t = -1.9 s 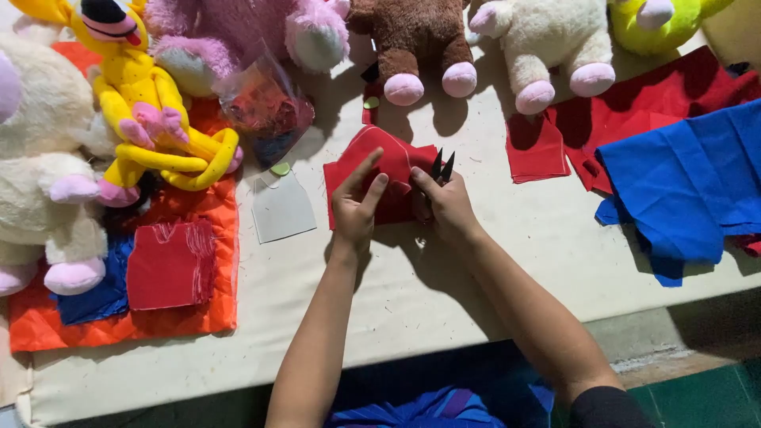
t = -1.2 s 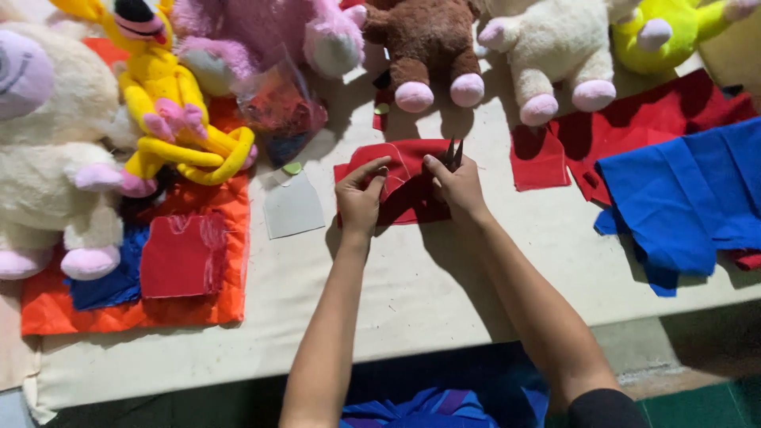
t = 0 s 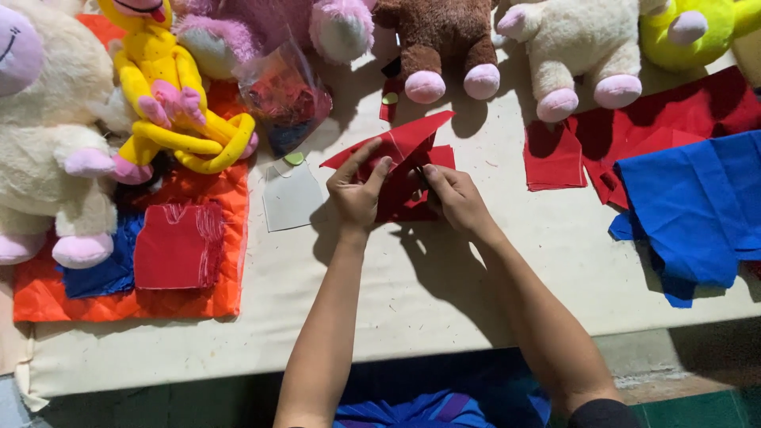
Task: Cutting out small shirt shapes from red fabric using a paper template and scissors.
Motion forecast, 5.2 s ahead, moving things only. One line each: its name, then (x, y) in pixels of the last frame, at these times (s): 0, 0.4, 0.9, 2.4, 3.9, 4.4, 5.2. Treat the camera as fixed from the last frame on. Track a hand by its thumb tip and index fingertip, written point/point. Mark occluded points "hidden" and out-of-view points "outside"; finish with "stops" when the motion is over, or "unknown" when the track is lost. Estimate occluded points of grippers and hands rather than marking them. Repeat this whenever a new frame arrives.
left hand: (392, 158)/(376, 138) (410, 166)/(390, 137) (410, 166)/(381, 131) (418, 174)/(376, 126) (427, 179)/(384, 126) (430, 180)/(387, 128) (435, 184)/(396, 130)
right hand: (429, 164)/(426, 197) (427, 166)/(426, 192) (424, 166)/(422, 189) (430, 166)/(419, 181) (430, 158)/(437, 188) (433, 163)/(433, 186) (440, 161)/(438, 182)

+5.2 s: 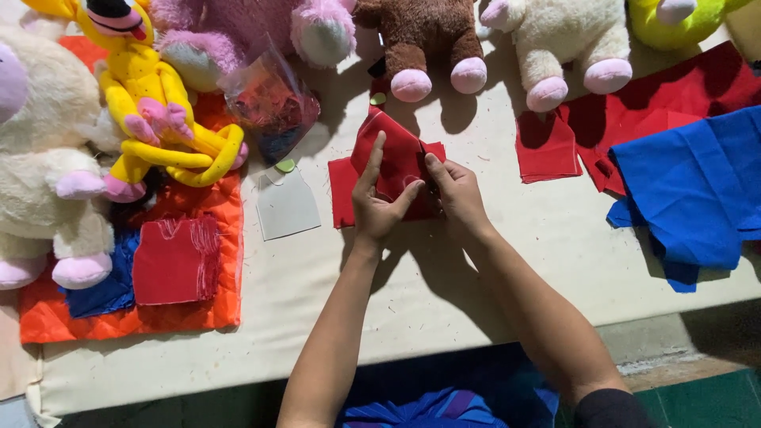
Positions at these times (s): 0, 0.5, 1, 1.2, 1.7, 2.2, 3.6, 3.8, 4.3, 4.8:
left hand: (426, 183)/(382, 132) (426, 186)/(383, 131) (428, 188)/(385, 131) (428, 189)/(385, 130) (432, 191)/(391, 132) (425, 191)/(385, 129) (383, 165)/(366, 137) (396, 173)/(375, 136) (400, 173)/(375, 135) (405, 174)/(377, 135)
right hand: (431, 159)/(430, 180) (432, 157)/(428, 174) (437, 158)/(433, 175) (437, 158)/(433, 175) (434, 157)/(430, 174) (431, 154)/(429, 173) (420, 162)/(421, 203) (421, 157)/(418, 197) (422, 158)/(416, 188) (424, 159)/(421, 189)

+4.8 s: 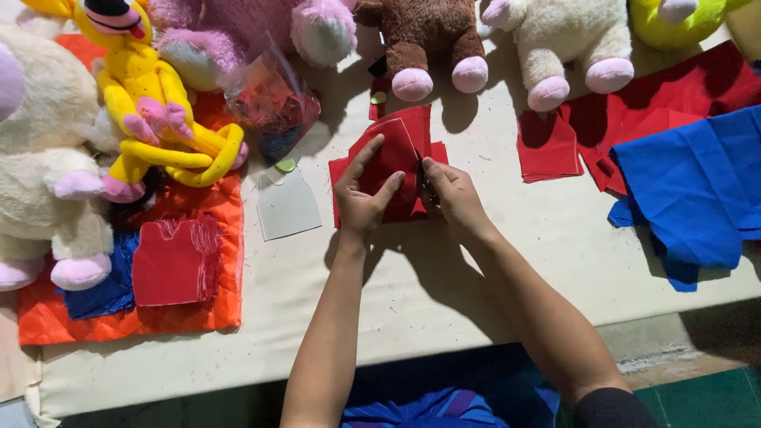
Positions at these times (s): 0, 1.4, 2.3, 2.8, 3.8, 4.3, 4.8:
red fabric piece with chalk outline: (392, 155) (396, 160) (395, 163) (399, 175) (412, 193) (404, 197) (399, 194)
small black scissors: (424, 178) (429, 178) (429, 176) (448, 145) (465, 146) (423, 169) (428, 157)
left hand: (406, 174)/(378, 135) (416, 182)/(386, 135) (414, 185)/(385, 135) (387, 189)/(372, 137) (392, 188)/(402, 171) (395, 192)/(407, 173) (391, 180)/(401, 166)
right hand: (426, 159)/(422, 189) (430, 156)/(429, 187) (430, 155)/(432, 186) (436, 150)/(433, 136) (454, 154)/(460, 133) (425, 178)/(410, 168) (415, 177)/(417, 176)

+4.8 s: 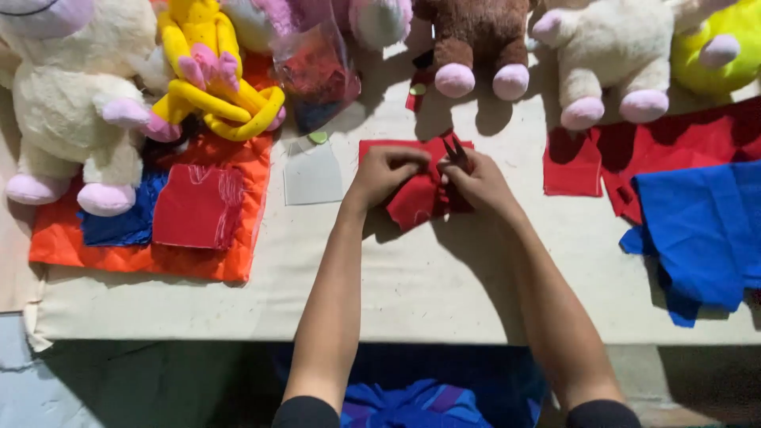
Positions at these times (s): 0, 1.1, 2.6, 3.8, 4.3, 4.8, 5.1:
red fabric piece with chalk outline: (422, 184) (437, 156) (437, 149) (439, 148) (439, 153) stops
small black scissors: (457, 153) (449, 170) (445, 167) stops
left hand: (417, 169)/(429, 157) (428, 160)/(432, 137) (432, 161)/(433, 131) (440, 171)/(438, 130) (442, 175)/(440, 127) (445, 179)/(443, 130) (445, 181)/(443, 130)
right hand: (441, 170)/(442, 171) (453, 164)/(444, 167) (451, 159)/(438, 171) stops

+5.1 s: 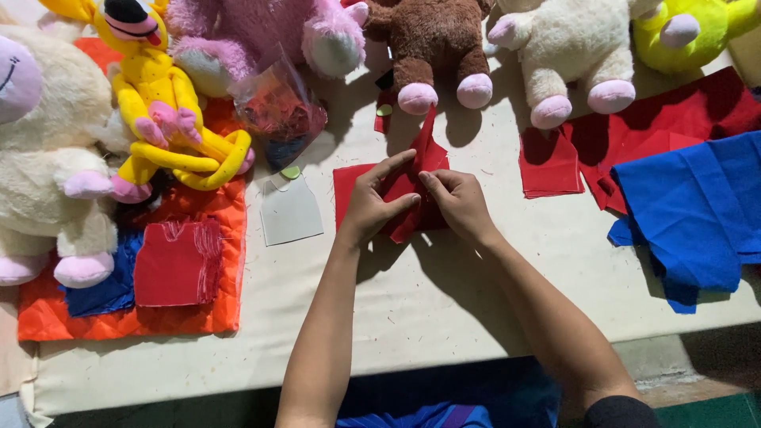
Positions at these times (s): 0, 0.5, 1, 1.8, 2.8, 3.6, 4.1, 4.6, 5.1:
red fabric piece with chalk outline: (414, 176) (414, 176) (400, 161) (415, 172) (398, 190) (419, 178) (419, 186) (403, 174) (399, 179)
small black scissors: (421, 181) (421, 180) (420, 176) (451, 169) (442, 173) (474, 150) (455, 157) (429, 158) (427, 165)
left hand: (421, 201)/(412, 151) (423, 204)/(415, 152) (406, 181)/(379, 130) (405, 183)/(398, 141) (377, 169)/(362, 135) (372, 162)/(372, 123) (415, 176)/(412, 150) (396, 170)/(402, 150) (391, 168)/(397, 150)
right hand: (426, 174)/(418, 186) (429, 178)/(421, 185) (415, 192)/(413, 173) (429, 177)/(440, 145) (431, 185)/(435, 193) (448, 158)/(454, 156) (428, 168)/(437, 168) (411, 179)/(423, 178) (410, 182)/(419, 188)

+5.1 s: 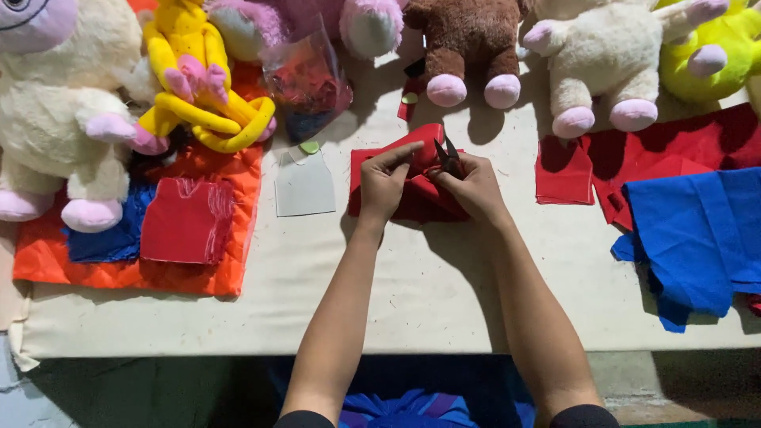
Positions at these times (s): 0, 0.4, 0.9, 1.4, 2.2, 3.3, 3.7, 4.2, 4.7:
red fabric piece with chalk outline: (419, 169) (422, 169) (401, 135) (400, 144) (403, 144) (395, 137) (402, 136) (405, 134) (410, 135)
small black scissors: (448, 158) (447, 163) (470, 145) (427, 172) (429, 165) (429, 166) (434, 166) (437, 164) (442, 162)
left hand: (411, 157)/(420, 139) (419, 157)/(422, 138) (409, 147)/(402, 124) (409, 148)/(394, 120) (414, 149)/(391, 120) (419, 151)/(370, 117) (427, 155)/(377, 115) (430, 156)/(380, 113) (435, 159)/(379, 114)
right hand: (428, 173)/(438, 180) (433, 176)/(436, 181) (454, 149)/(455, 141) (438, 166)/(424, 194) (434, 152)/(420, 175) (437, 160)/(424, 182) (440, 155)/(425, 174) (443, 155)/(429, 173) (447, 152)/(433, 175)

